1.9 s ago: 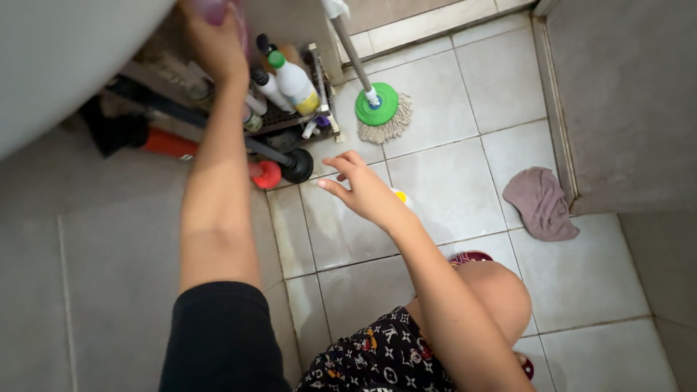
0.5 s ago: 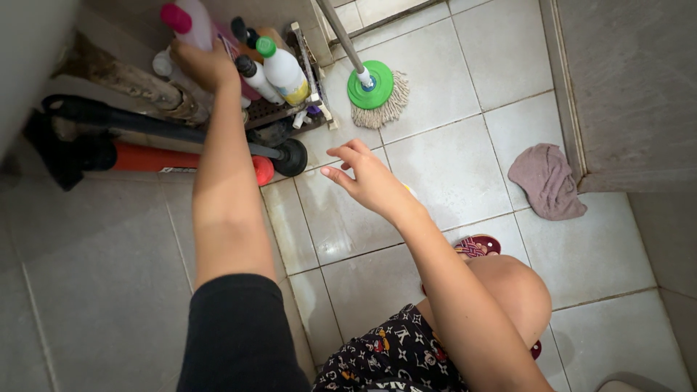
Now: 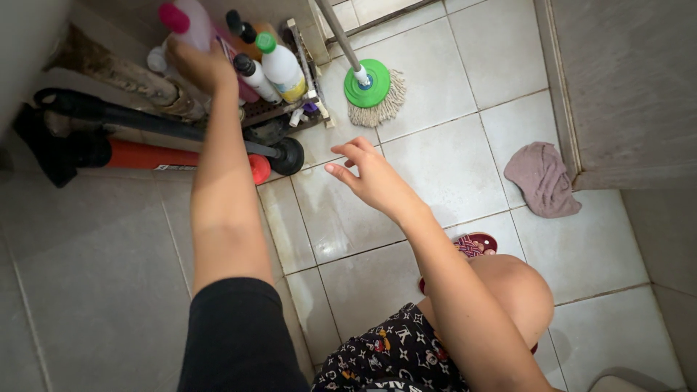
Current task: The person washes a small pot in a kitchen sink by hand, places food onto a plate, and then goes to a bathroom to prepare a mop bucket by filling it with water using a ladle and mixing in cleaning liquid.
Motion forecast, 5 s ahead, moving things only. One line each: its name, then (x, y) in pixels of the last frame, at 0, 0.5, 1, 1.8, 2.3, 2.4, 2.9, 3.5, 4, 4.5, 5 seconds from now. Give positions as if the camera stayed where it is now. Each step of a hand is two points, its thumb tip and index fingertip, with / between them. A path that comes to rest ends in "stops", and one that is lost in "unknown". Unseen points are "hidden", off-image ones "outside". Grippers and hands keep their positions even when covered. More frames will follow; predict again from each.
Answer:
pink bottle with magenta cap: (196, 29) (208, 41) (204, 58) (187, 76) (187, 76) (187, 76) (187, 76) (187, 76) (187, 76) (187, 76) hidden
white bottle with yellow cap: (400, 189) (400, 189) (400, 189) (360, 177) (242, 90) (237, 83) (235, 84) (224, 88) (224, 92) (397, 105) hidden
left hand: (211, 40)/(171, 31) (223, 53)/(184, 45) (223, 62)/(181, 59) (378, 196)/(353, 168) (262, 95)/(232, 72) (255, 91)/(215, 68) (243, 97)/(218, 73) (269, 88)/(228, 97) (268, 88)/(220, 98) (510, 186)/(492, 163) outside
right hand: (326, 171)/(331, 152) (331, 170)/(338, 150) (400, 156)/(398, 148) (353, 171)/(373, 170) (335, 175)/(349, 143) (337, 176)/(349, 145) (336, 179)/(348, 153) (331, 181)/(343, 157) (349, 193)/(360, 173) (534, 267)/(548, 255) outside

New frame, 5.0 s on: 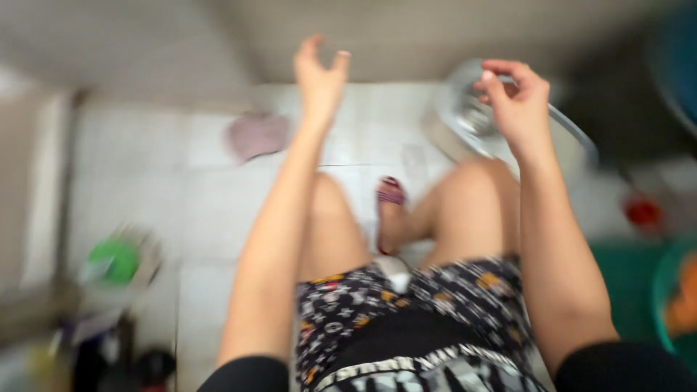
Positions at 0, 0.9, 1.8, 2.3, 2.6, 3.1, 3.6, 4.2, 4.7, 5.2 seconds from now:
orange plastic ladle: (684, 299) (683, 228) (688, 239) stops
left hand: (343, 54)/(317, 36) (555, 170)/(556, 167) (480, 62)/(458, 64) (499, 24)/outside outside unknown
right hand: (486, 72)/(484, 65) (614, 249)/(606, 246) (529, 191)/(533, 197) (642, 142)/(669, 135) outside unknown

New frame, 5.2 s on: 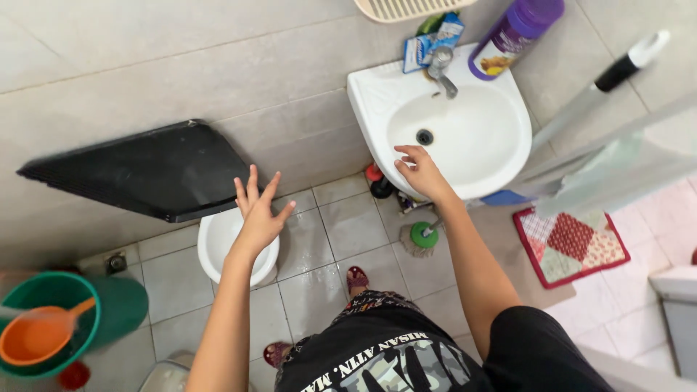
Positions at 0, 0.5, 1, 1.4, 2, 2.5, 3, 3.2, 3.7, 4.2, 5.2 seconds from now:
left hand: (295, 206)/(280, 175) (253, 222)/(227, 199) (129, 353)/(92, 351) (64, 387)/(26, 390) outside outside outside outside outside outside outside
right hand: (396, 162)/(395, 149) (305, 166)/(300, 154) (169, 253)/(161, 246) (63, 318)/(55, 314) outside outside outside outside outside outside (52, 250)/(54, 225)

